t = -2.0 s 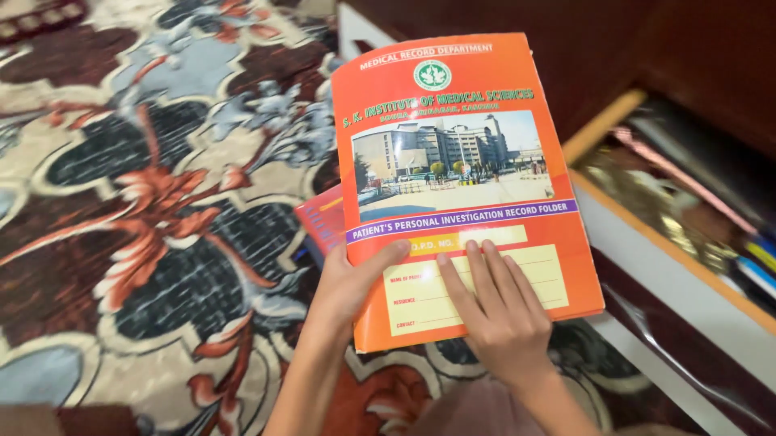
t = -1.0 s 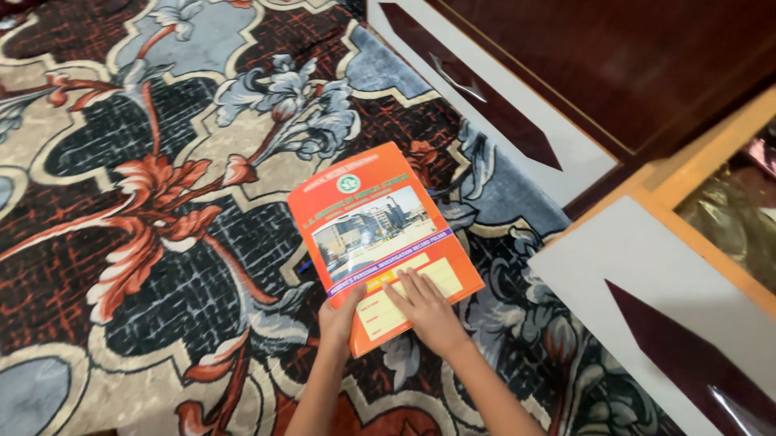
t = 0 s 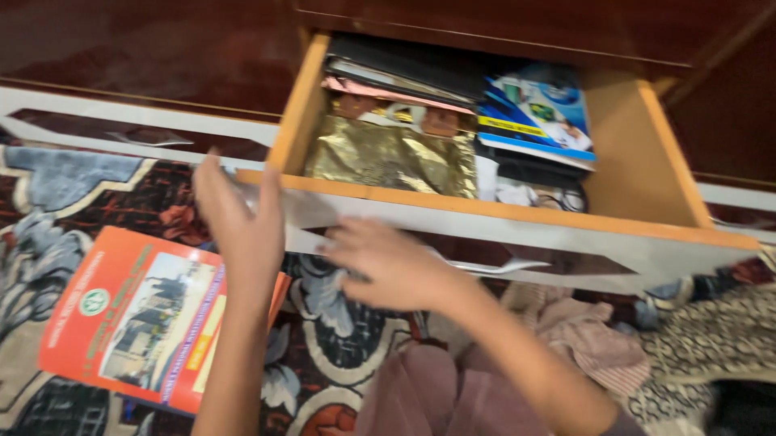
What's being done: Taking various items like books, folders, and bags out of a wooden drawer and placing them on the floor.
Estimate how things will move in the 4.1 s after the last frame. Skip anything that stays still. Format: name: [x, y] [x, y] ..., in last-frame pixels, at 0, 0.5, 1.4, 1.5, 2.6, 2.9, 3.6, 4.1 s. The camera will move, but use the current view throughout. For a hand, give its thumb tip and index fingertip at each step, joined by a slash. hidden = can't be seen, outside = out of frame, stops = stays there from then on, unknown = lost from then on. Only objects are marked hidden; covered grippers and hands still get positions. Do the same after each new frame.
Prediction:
blue practical notebook: [533, 111] [533, 111] [533, 111] [534, 112] [539, 116] [538, 126] [555, 134] [587, 147]
left hand: [267, 172]/[215, 151] [534, 66]/[503, 79] [518, 103]/[492, 120] [517, 107]/[491, 120] [493, 130]/[466, 145] [496, 156]/[467, 156] [513, 144]/[493, 138] [532, 152]/[498, 139]
right hand: [344, 281]/[324, 255] [580, 125]/[569, 119] [570, 133]/[583, 141] [567, 141]/[581, 144] [589, 128]/[611, 139] [593, 152]/[609, 157] [623, 166]/[627, 172] [679, 180]/[675, 190]

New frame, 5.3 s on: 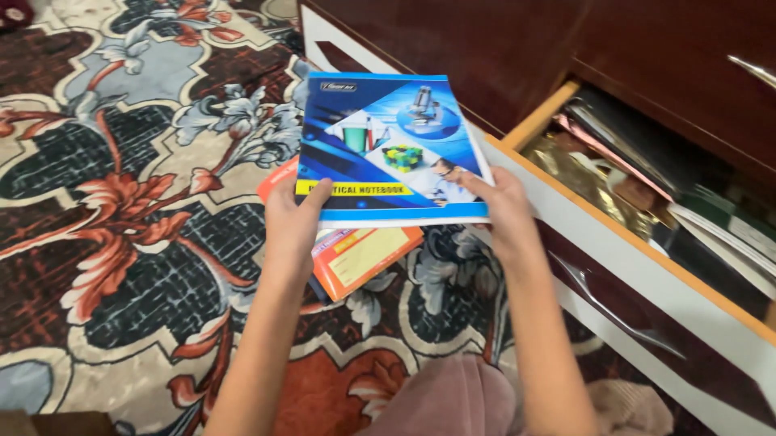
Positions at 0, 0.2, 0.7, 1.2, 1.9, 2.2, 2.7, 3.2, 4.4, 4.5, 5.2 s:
blue practical notebook: [386, 148] [348, 170] [346, 209] [339, 209] [342, 200] stops
green scan centre folder: [730, 220] [730, 220] [730, 220] [730, 220] [730, 220] [730, 220] [730, 220] [708, 227] [677, 232] [679, 232] [668, 236]
left hand: [336, 179]/[332, 177] [308, 201]/[300, 201] [313, 236]/[301, 238] [317, 244]/[298, 240] [427, 177]/[409, 159] [527, 164]/[520, 137] [748, 208]/[725, 178] [746, 243]/[708, 222] [707, 214]/[673, 214] [703, 215]/[672, 212] [650, 231]/[654, 240]
right hand: [463, 174]/[468, 176] [402, 175]/[408, 177] [384, 213]/[391, 214] [381, 225]/[396, 210] [456, 191]/[456, 186] [555, 194]/[545, 186] outside outside [770, 258]/[766, 282] [774, 255]/[768, 278] [771, 281]/[768, 304]

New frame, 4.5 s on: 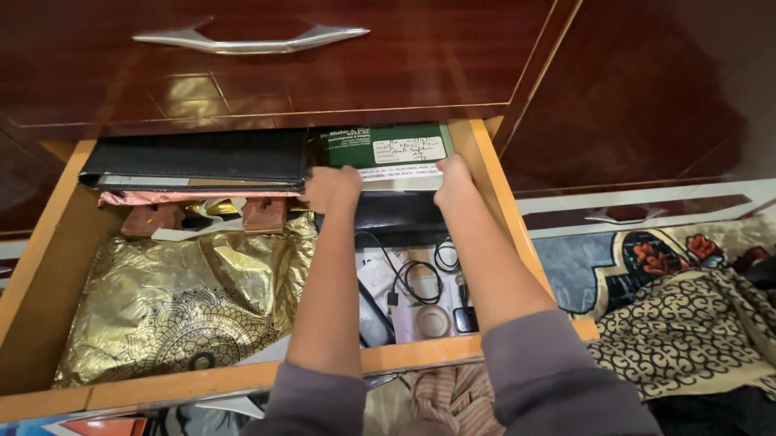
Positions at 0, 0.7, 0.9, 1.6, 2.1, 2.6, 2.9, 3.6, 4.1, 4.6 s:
green scan centre folder: [386, 150] [385, 157] [386, 161] [397, 170] [395, 167] [395, 167] [399, 175] [410, 201] [414, 210] [419, 226]
left hand: [344, 170]/[327, 181] [336, 202]/[346, 209] [337, 209]/[346, 221] [348, 239]/[345, 244] [330, 247]/[312, 238] [321, 239]/[313, 239] [319, 257]/[302, 246] [313, 319]/[294, 299] [334, 240]/[310, 238] [344, 246]/[320, 242]
right hand: [421, 154]/[439, 169] [440, 173]/[458, 185] [436, 174]/[454, 188] [457, 224]/[468, 225] [460, 233]/[474, 227] [466, 228]/[485, 210] [480, 240]/[499, 221] [504, 308]/[530, 282] [512, 334]/[538, 309] [521, 364]/[548, 332]

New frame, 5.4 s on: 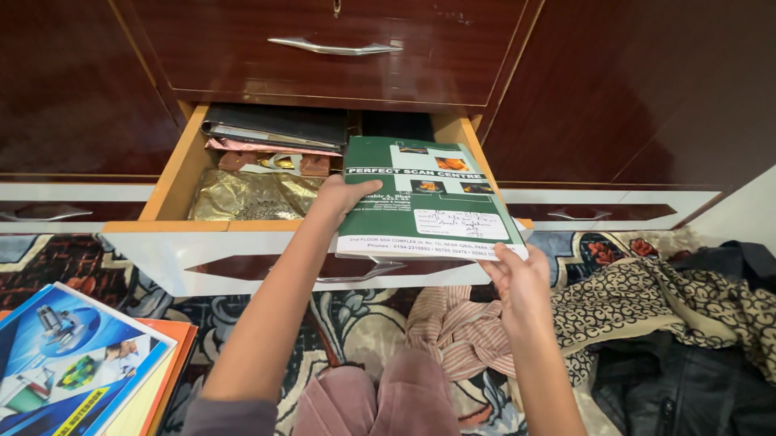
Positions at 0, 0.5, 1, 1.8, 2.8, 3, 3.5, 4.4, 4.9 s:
green scan centre folder: [422, 197] [422, 199] [327, 191] [96, 274] [108, 380] [111, 381] [102, 386] [68, 380] [45, 347]
left hand: [379, 187]/[354, 189] [384, 189]/[356, 193] [268, 196]/[244, 206] outside [3, 431]/outside [14, 431]/outside [19, 425]/outside [88, 399]/[83, 385] [304, 308]/[320, 304]
right hand: [499, 247]/[516, 242] [501, 268]/[518, 261] [401, 256]/[421, 242] [149, 338]/[162, 313] [154, 362]/[162, 347] [166, 362]/[173, 353] [170, 361]/[184, 358] [228, 373]/[223, 369] [407, 332]/[394, 325]

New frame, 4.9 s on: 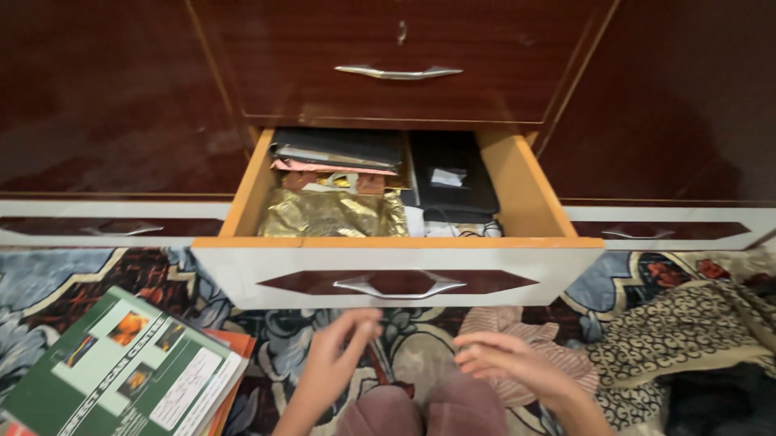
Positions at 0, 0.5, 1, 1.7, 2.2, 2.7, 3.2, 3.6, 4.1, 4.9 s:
black leather binder with pink foil bag: [337, 148] [337, 148] [333, 151] [335, 158] [351, 167] [359, 171] [393, 175] [406, 184] [418, 192] [281, 257]
left hand: [368, 321]/[381, 318] [350, 178]/[352, 184] [290, 145]/[280, 162] [296, 145]/[279, 165] [300, 171]/[284, 184] [317, 144]/[287, 169] [351, 163]/[335, 186] [357, 179]/[342, 197] [377, 199]/[350, 218] [181, 348]/[187, 374]
right hand: [468, 349]/[452, 342] [517, 209]/[492, 204] [390, 147]/[398, 170] [388, 169]/[393, 177] [407, 193]/[412, 201] [391, 160]/[407, 188] [428, 178]/[450, 192] [456, 194]/[477, 207] [483, 207]/[503, 226] [358, 278]/[375, 290]

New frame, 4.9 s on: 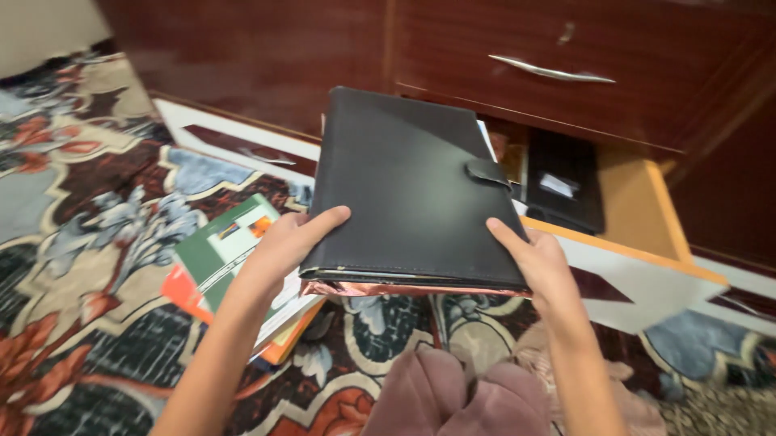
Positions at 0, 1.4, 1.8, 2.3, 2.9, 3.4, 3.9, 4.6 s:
black leather binder with pink foil bag: [412, 191] [254, 276] [248, 277] [247, 261] [259, 232] stops
brown patterned bag: [500, 145] [500, 145] [500, 145] [500, 145] [500, 145] [500, 145] [508, 105] [496, 113]
left hand: [361, 211]/[342, 242] [219, 305]/[221, 313] [223, 306]/[206, 313] [245, 280]/[205, 284] [440, 137]/[426, 118] [474, 124]/[448, 134] [469, 137]/[436, 133] [442, 154]/[417, 146]
right hand: [483, 217]/[488, 236] [301, 258]/[313, 262] [304, 258]/[325, 261] [370, 257]/[366, 254] [533, 172]/[531, 167] [519, 158]/[519, 176] [502, 161]/[517, 178] [491, 168]/[501, 182]

